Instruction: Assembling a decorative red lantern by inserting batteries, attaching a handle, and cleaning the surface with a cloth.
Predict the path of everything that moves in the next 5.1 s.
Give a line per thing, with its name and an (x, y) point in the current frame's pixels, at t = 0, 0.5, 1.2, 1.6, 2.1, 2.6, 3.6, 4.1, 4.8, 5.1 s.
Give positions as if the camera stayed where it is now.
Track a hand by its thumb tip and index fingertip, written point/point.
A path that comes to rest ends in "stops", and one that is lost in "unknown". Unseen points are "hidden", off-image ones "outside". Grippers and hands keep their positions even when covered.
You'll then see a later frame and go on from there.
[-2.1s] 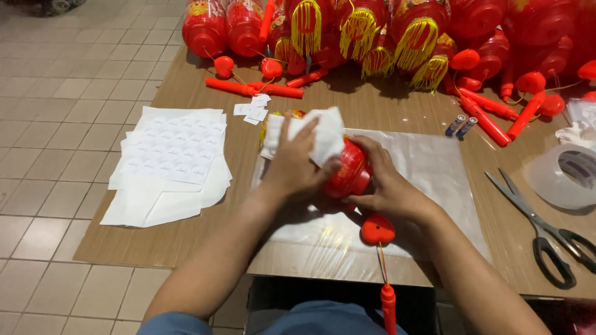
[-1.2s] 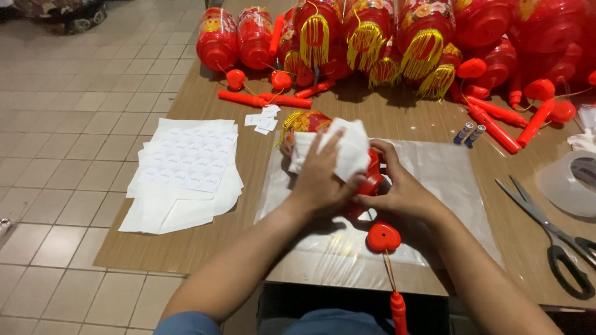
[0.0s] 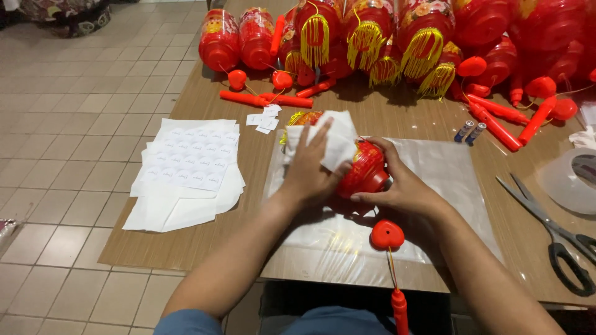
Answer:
white cleaning cloth: (326, 140) (311, 124) (319, 131) (323, 134) (339, 146) (351, 154) (305, 127) (315, 138) (330, 144) (301, 123)
left hand: (348, 167)/(336, 133) (330, 151)/(315, 116) (336, 160)/(324, 119) (334, 162)/(331, 126) (359, 180)/(355, 142) (376, 190)/(369, 152) (325, 146)/(316, 120) (341, 162)/(325, 130) (350, 175)/(341, 136) (319, 143)/(307, 113)
right hand: (354, 204)/(367, 140) (355, 202)/(366, 138) (360, 190)/(363, 142) (366, 202)/(368, 140) (363, 203)/(372, 138) (363, 208)/(371, 144) (360, 207)/(369, 141) (355, 209)/(368, 141) (365, 210)/(371, 143) (355, 210)/(368, 149)

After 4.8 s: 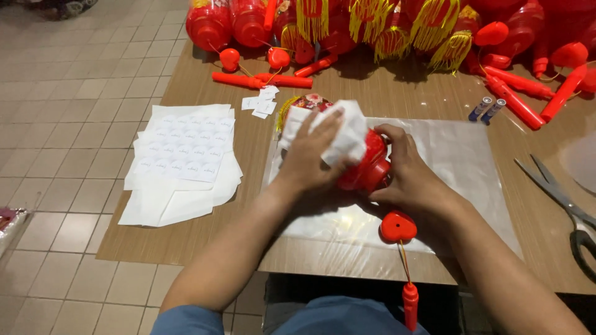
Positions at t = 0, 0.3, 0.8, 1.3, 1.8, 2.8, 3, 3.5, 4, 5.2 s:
white cleaning cloth: (331, 131) (298, 109) (296, 112) (343, 144) (311, 124) (334, 141) (291, 110) (320, 134) (327, 133) (329, 137)
left hand: (352, 166)/(343, 122) (318, 131)/(305, 98) (315, 131)/(306, 105) (368, 185)/(359, 137) (334, 150)/(326, 112) (362, 169)/(349, 128) (312, 127)/(294, 103) (353, 163)/(338, 122) (348, 161)/(344, 120) (365, 162)/(344, 120)
right hand: (370, 202)/(376, 129) (359, 203)/(372, 136) (366, 204)/(373, 132) (358, 206)/(371, 131) (361, 203)/(371, 129) (359, 203)/(369, 130) (362, 203)/(367, 129) (360, 198)/(377, 127) (353, 197)/(367, 134) (362, 197)/(373, 129)

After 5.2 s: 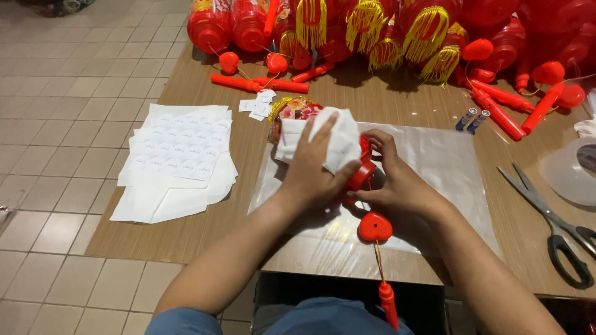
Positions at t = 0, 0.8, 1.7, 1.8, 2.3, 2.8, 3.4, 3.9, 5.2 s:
white cleaning cloth: (324, 140) (334, 140) (310, 121) (293, 109) (327, 133) (315, 131) (306, 125) (333, 144) (306, 123)
left hand: (358, 164)/(339, 124) (361, 165)/(362, 140) (335, 139)/(332, 125) (313, 125)/(309, 111) (350, 152)/(348, 133) (344, 149)/(343, 129) (332, 139)/(328, 124) (369, 167)/(364, 151) (329, 137)/(322, 121)
right hand: (354, 198)/(366, 133) (359, 198)/(367, 139) (350, 197)/(365, 136) (351, 198)/(362, 137) (351, 196)/(364, 135) (353, 196)/(357, 137) (344, 202)/(355, 135) (352, 199)/(363, 132) (341, 194)/(367, 133)

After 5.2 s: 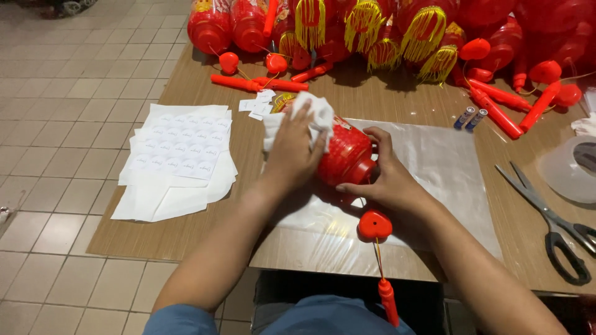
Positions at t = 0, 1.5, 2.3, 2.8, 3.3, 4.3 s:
red decorative lantern with handle: (332, 144) (334, 152) (320, 149) (332, 147) (329, 147) (325, 148)
white cleaning cloth: (304, 121) (301, 125) (322, 141) (296, 118) (289, 108) (291, 107)
left hand: (326, 134)/(320, 119) (335, 138)/(321, 136) (356, 156)/(347, 143) (326, 131)/(319, 123) (305, 119)/(299, 104) (293, 117)/(291, 104)

